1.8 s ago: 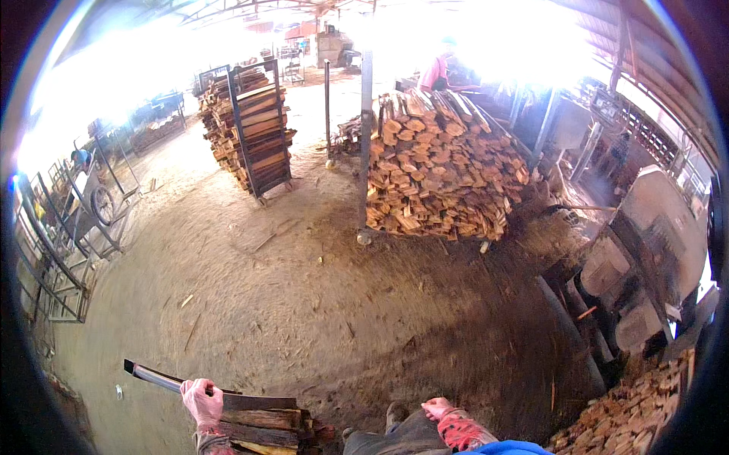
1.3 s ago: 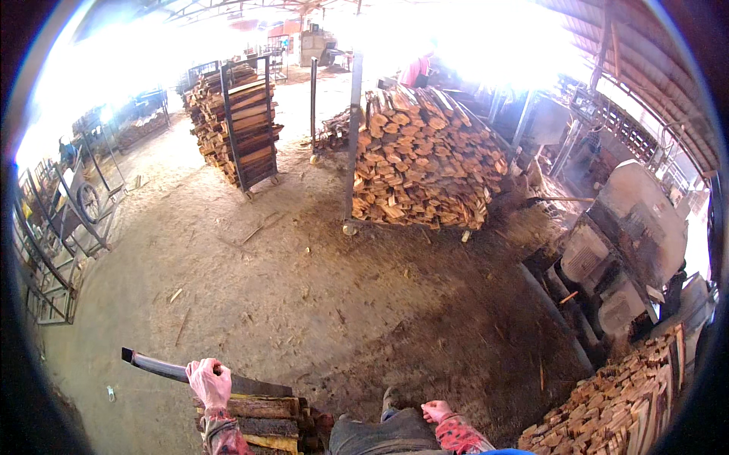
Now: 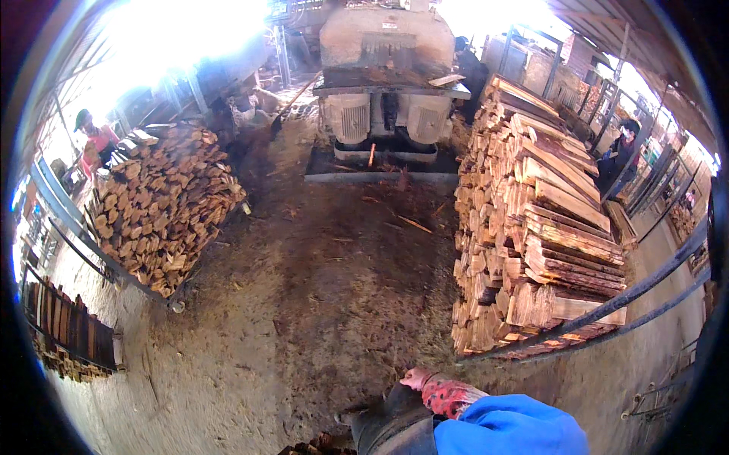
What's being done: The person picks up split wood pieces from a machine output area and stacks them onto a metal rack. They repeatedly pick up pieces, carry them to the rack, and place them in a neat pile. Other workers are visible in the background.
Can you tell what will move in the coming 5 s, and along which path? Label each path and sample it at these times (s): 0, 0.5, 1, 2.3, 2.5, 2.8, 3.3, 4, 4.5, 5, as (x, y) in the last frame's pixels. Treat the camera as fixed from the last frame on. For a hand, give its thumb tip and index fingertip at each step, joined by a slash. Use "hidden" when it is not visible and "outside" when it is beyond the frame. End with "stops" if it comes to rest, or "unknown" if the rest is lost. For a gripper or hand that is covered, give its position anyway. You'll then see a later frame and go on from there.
right hand: (398, 382)/(404, 382) (410, 378)/(416, 378) (409, 376)/(413, 376) (410, 391)/(416, 390) stops

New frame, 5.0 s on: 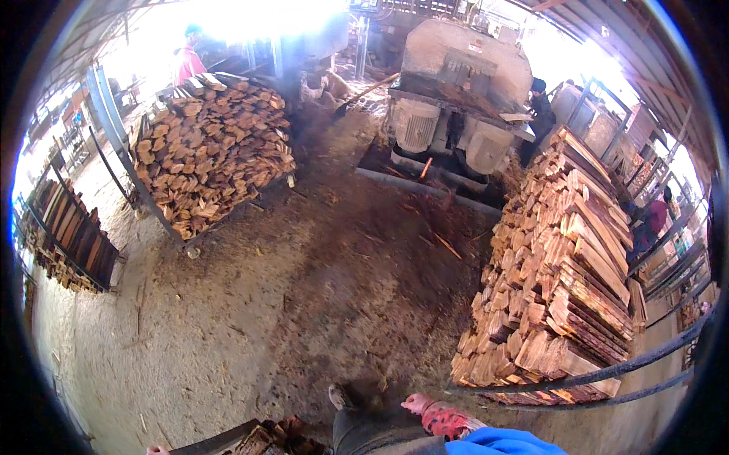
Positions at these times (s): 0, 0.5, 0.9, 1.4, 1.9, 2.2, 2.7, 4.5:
left hand: (157, 445)/(155, 449) (158, 448)/(157, 454) (159, 448)/(157, 454) (162, 451)/outside (240, 394)/(239, 399) (297, 388)/(293, 387) (317, 361)/(313, 360) (479, 140)/(476, 139)
right hand: (400, 405)/(406, 406) (388, 400)/(394, 401) (381, 394)/(388, 397) (377, 380)/(382, 383) (385, 350)/(392, 357) (411, 330)/(419, 334) (434, 305)/(435, 311) (482, 251)/(481, 255)

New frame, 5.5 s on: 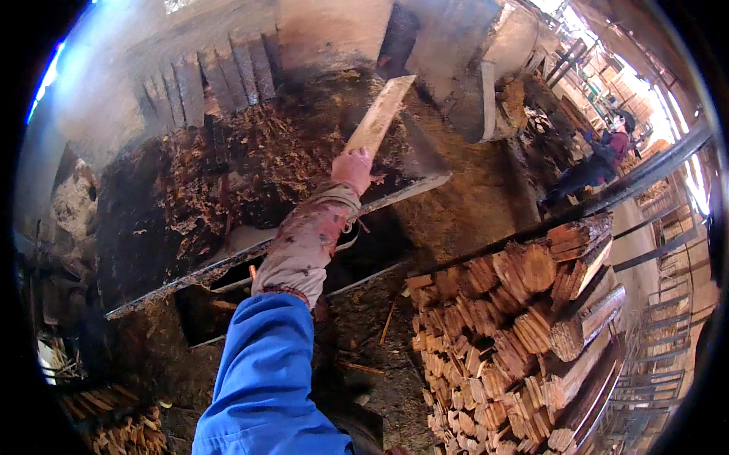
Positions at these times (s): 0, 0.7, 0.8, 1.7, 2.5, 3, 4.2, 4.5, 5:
pale wood plank with rough edge: (377, 121) (360, 227) (362, 240) (478, 331) outside outside stops
left hand: (365, 173)/(362, 152) (338, 308)/(338, 294) (343, 326)/(343, 312) (335, 370)/(328, 373) (360, 381)/(352, 379) (350, 389)/(342, 387) (334, 391)/(327, 388) stops
right hand: (392, 433)/(393, 434) (400, 374)/(400, 368) (394, 353)/(392, 345) (422, 399)/(427, 384) outside outside (573, 438)/(580, 436) stops

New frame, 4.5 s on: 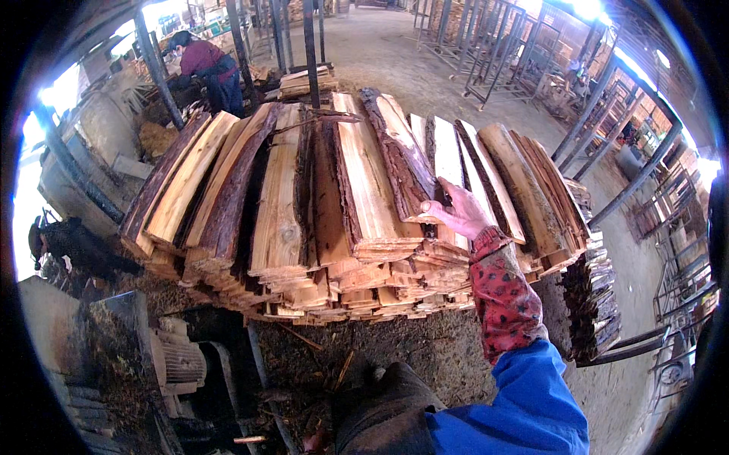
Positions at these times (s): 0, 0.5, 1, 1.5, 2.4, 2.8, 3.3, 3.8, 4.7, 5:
dark bark slab with pale oval patch: (400, 151) (402, 150) (408, 144) (411, 141) (409, 154) (410, 159) (404, 155) (408, 153) (463, 237) (463, 255)
left hand: (323, 423)/(323, 426) (322, 423)/(322, 425) (325, 428)/(324, 429) (325, 425)/(324, 426) (327, 427)/(325, 427) (328, 428)/(325, 427) (330, 427)/(330, 429) (329, 428)/(331, 429) (330, 414)/(334, 417) (336, 425)/(339, 428)
right hand: (425, 206)/(439, 178) (432, 207)/(441, 179) (433, 210)/(447, 170) (433, 215)/(446, 176) (428, 229)/(435, 187) (448, 227)/(445, 192) (399, 191)/(417, 153) (432, 201)/(442, 169) (469, 312)/(479, 286) (475, 311)/(468, 297)

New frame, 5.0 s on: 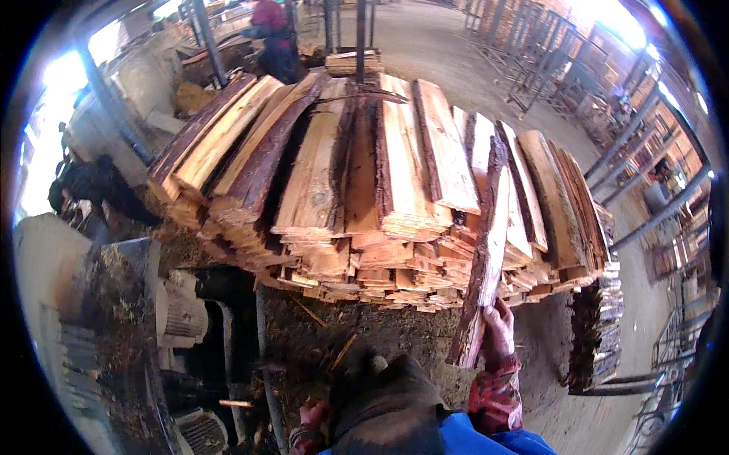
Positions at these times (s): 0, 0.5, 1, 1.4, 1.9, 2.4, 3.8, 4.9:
dark bark slab with pale oval patch: (486, 250) (497, 247) (428, 244) (321, 283) (332, 346) (283, 353) (326, 401) (321, 402)
left hand: (324, 403)/(327, 406) (332, 407)/(335, 410) (333, 347)/(337, 344) (311, 318)/(306, 293) (317, 373)/(306, 355) (264, 357)/(263, 348) (274, 382)/(278, 381) (283, 389)/(287, 384)
right hand: (488, 308)/(484, 294) (487, 287)/(491, 272) (425, 353)/(430, 333) (366, 358)/(368, 348) (344, 358)/(342, 344) (377, 379)/(374, 369) (382, 405)/(370, 394) (379, 431)/(384, 413)

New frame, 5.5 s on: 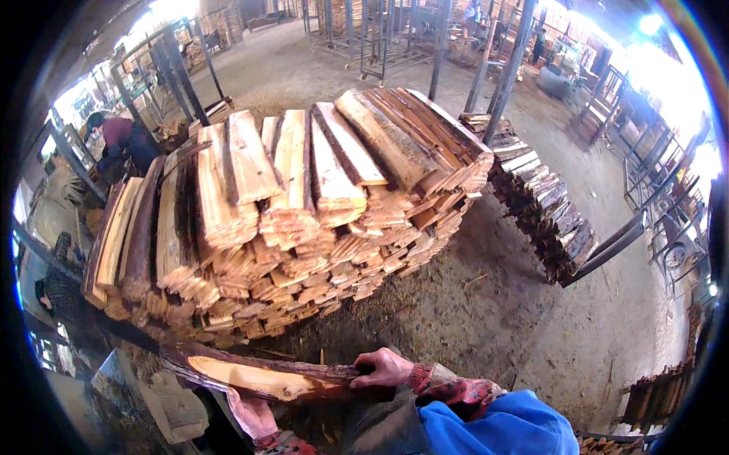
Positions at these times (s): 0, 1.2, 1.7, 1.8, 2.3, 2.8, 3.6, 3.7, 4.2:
dark bark slab with pale oval patch: (279, 377) (441, 126) (442, 141) (440, 150) (458, 130) (444, 119) hidden hidden hidden
left hand: (229, 392)/(233, 373) (340, 398)/(339, 403) (336, 394)/(337, 396) (340, 399)/(337, 399) (341, 376)/(346, 382) (347, 392)/(349, 396) (354, 394)/(358, 397) (351, 399)/(355, 402) (342, 417)/(345, 420)
right hand: (356, 384)/(358, 368) (490, 173)/(489, 176) (487, 190)/(484, 194) (485, 202)/(482, 206) (501, 173)/(498, 176) (476, 151)/(479, 141) (394, 192)/(394, 185) (371, 226)/(371, 221) (393, 316)/(397, 317)

